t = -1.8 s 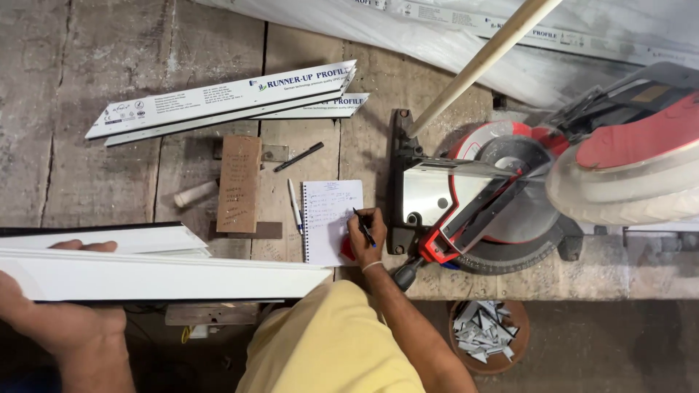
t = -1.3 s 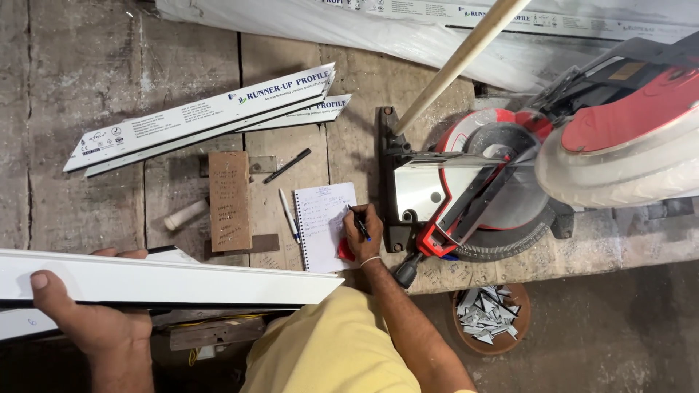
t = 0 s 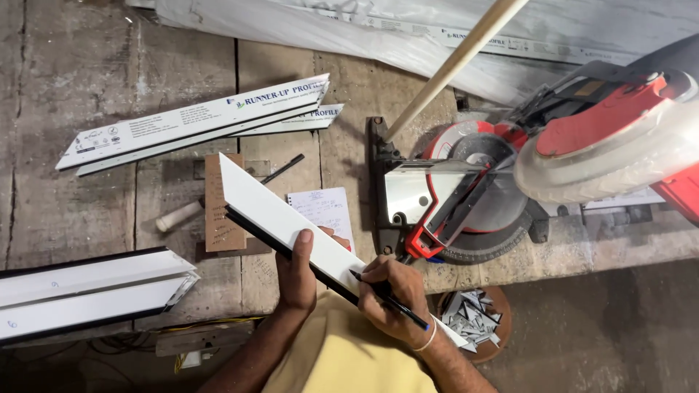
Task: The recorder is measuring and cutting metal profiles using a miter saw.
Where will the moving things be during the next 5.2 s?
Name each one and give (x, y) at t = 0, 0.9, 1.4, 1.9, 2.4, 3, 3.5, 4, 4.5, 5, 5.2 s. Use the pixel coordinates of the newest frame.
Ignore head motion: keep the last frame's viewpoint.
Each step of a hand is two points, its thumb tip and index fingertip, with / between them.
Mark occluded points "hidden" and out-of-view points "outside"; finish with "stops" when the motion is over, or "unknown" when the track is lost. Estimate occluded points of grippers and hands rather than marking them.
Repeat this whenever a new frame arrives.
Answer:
white mitered profile: (328, 258) (311, 276) (316, 272) (317, 260) (317, 256) (279, 242) (189, 237) (54, 201) (44, 209) stops
white mitered profile: (197, 121) (197, 121) (197, 121) (197, 121) (197, 121) (197, 121) (197, 121) (197, 121) (207, 115) (170, 36) (177, 95)
black marker with blue end: (393, 302) (374, 315) (380, 314) (397, 304) (396, 306) (414, 295) (334, 253) (380, 247) (377, 245) (391, 254) (385, 233)
left hand: (306, 234)/(328, 234) (272, 262)/(298, 253) (279, 254)/(305, 246) (263, 241)/(319, 236) (266, 242)/(326, 245) (216, 236)/(265, 217) (182, 222)/(158, 239) (76, 182)/(37, 222) (220, 146)/(192, 101) (192, 84)/(164, 45) (235, 137)/(240, 136)
right hand: (365, 287)/(372, 279) (345, 305)/(353, 296) (354, 298)/(361, 291) (365, 293)/(373, 290) (365, 293)/(373, 288) (389, 285)/(386, 270) (309, 276)/(308, 246) (356, 244)/(356, 234) (355, 236)/(354, 229) (365, 236)/(366, 224) (355, 213)/(361, 192)

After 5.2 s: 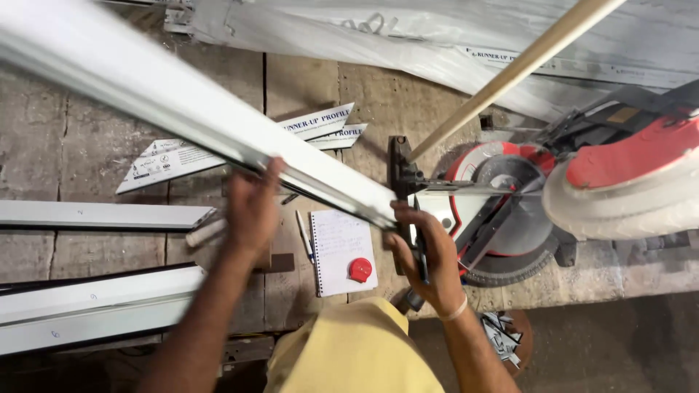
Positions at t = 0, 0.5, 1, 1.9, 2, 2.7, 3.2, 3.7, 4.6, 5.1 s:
white mitered profile: (224, 126) (330, 228) (336, 232) (336, 232) (336, 232) (336, 232) (325, 231) (313, 232) (327, 230) (342, 227)
black marker with blue end: (421, 257) (388, 235) (411, 298) (512, 267) (512, 258) (511, 241) (504, 250) (509, 260) (455, 275) (454, 273)
red tape measure: (359, 270) (376, 274) (395, 280) (499, 248) (504, 240) (504, 222) (502, 229) (499, 242) (484, 248) (485, 247)
left hand: (276, 163)/(279, 159) (378, 284)/(374, 265) (384, 271)/(391, 270) (183, 192)/(191, 195) (178, 191)/(180, 197) (194, 203)/(197, 214) (418, 246)/(420, 218) (469, 232)/(460, 239) (473, 244)/(466, 247) (475, 240)/(468, 245)
right hand: (390, 236)/(396, 214) (377, 245)/(379, 229) (385, 299)/(401, 275) (494, 254)/(487, 236) (506, 246)/(496, 228) (505, 231)/(497, 215) (507, 241)/(496, 223) (511, 245)/(502, 232) (448, 256)/(456, 252) (447, 252)/(455, 252)

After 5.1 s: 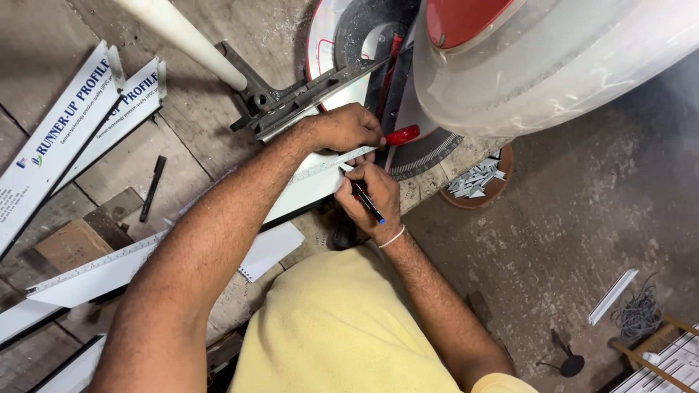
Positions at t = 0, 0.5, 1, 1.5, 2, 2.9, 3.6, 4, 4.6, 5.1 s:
white mitered profile: (175, 242) (171, 245) (171, 245) (173, 244) (180, 247) (176, 254) (276, 143) (270, 134) (264, 129) (251, 135)
black marker with blue end: (365, 200) (364, 198) (364, 197) (363, 197) (428, 218) (286, 219) (292, 206) stops
red tape measure: (402, 135) (403, 135) (402, 133) (402, 135) (406, 181) (252, 228) stops
red miter saw head with blade guard: (522, 55) (522, 55) (522, 55) (522, 55) (522, 55) (522, 55) (522, 55) (522, 55) (479, 79) (435, 96)
left hand: (381, 140)/(377, 147) (382, 140)/(378, 147) (382, 139)/(377, 146) (382, 139)/(377, 148) (382, 183)/(375, 186) (198, 253)/(164, 221) (284, 148)/(245, 145) (285, 141)/(251, 140) (282, 141)/(249, 138) (281, 145)/(250, 137)
right hand: (344, 181)/(354, 176) (343, 180)/(354, 177) (342, 178)/(354, 176) (343, 180)/(353, 177) (397, 194)/(418, 177) (295, 228)/(273, 215) (447, 219)/(458, 207) outside (570, 194)/(633, 141) (576, 200)/(608, 161)

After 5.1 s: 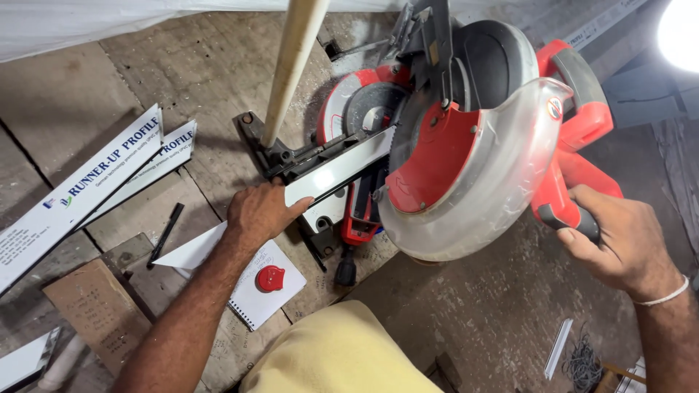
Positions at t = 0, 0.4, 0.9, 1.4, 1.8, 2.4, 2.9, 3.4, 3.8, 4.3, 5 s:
white mitered profile: (295, 192) (294, 193) (294, 193) (292, 193) (291, 192) (294, 193) (305, 186) (313, 194) (303, 193) (281, 225) (214, 283)
red miter saw head with blade guard: (481, 164) (475, 167) (470, 167) (466, 169) (462, 173) (460, 174) (513, 173) (500, 185) (545, 187) (684, 152) (698, 163)
left hand: (310, 202)/(276, 195) (308, 202)/(274, 197) (310, 202)/(275, 197) (309, 202)/(274, 196) (309, 201)/(275, 195) (312, 202)/(275, 194) (301, 199)/(267, 184) (310, 202)/(275, 190) (301, 202)/(268, 191) (273, 228)/(235, 216) (208, 281)/(169, 266)
right hand: (558, 232)/(568, 207) (553, 236)/(566, 212) (548, 238)/(560, 211) (540, 242)/(552, 216) (532, 247)/(546, 223) (517, 249)/(535, 227) (499, 266)/(522, 238) (475, 283)/(500, 258) (495, 269)/(525, 239) (607, 92)/(651, 70) (362, 232)/(369, 198)

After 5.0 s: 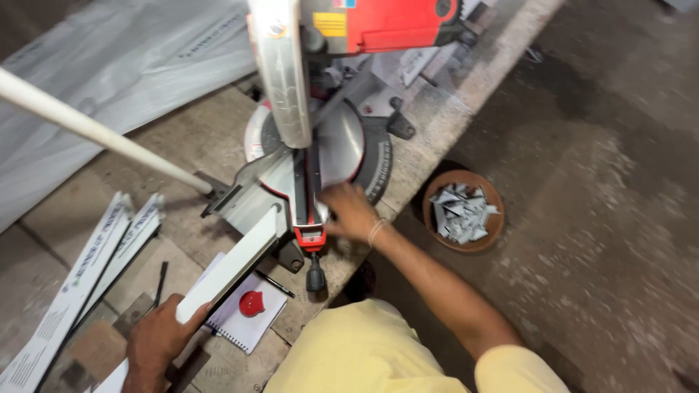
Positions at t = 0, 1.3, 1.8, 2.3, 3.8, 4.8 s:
white mitered profile: (197, 301) hidden (206, 290) (186, 311) (237, 289) (189, 318)
red tape measure: (251, 303) hidden (397, 247) (400, 258) (397, 300) (424, 301)
right hand: (325, 226)/(318, 195) (334, 275)/(329, 261) (388, 252)/(385, 242) (382, 268)/(380, 255) (373, 316)/(376, 302) (406, 315)/(406, 305)

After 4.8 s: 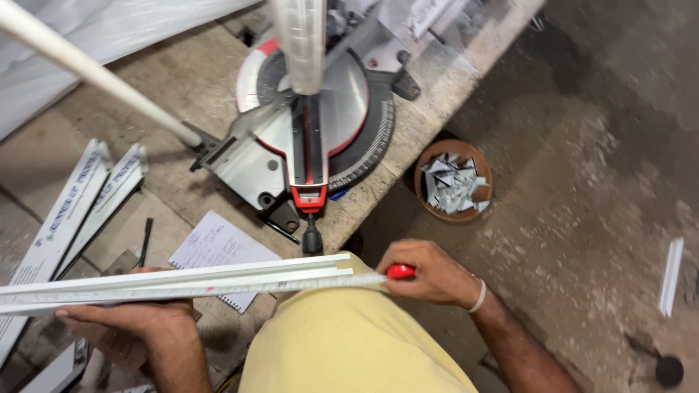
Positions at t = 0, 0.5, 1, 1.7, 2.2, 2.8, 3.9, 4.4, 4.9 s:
white mitered profile: (153, 286) (105, 366) (84, 359) (140, 283) (195, 285) (248, 283) (245, 291) (247, 296) (181, 312)
black marker with blue end: (280, 229) (280, 229) (276, 234) (272, 241) (288, 268) (329, 336) (348, 321) (344, 336) (343, 304)
red tape measure: (401, 272) (323, 245) (268, 264) (268, 264) (268, 264) hidden hidden hidden hidden
left hand: (65, 317)/(75, 274) outside outside outside/(44, 303) (29, 352)/(85, 296) (185, 269)/(229, 251) (160, 303)/(233, 270) (158, 308)/(233, 279) (78, 350)/(146, 294)
right hand: (384, 287)/(384, 276) (312, 268)/(305, 251) (280, 234)/(278, 223) (293, 254)/(273, 244) (359, 228)/(356, 215) (302, 302)/(298, 296) (323, 316)/(329, 306) (319, 321)/(323, 313) (327, 314)/(320, 280)

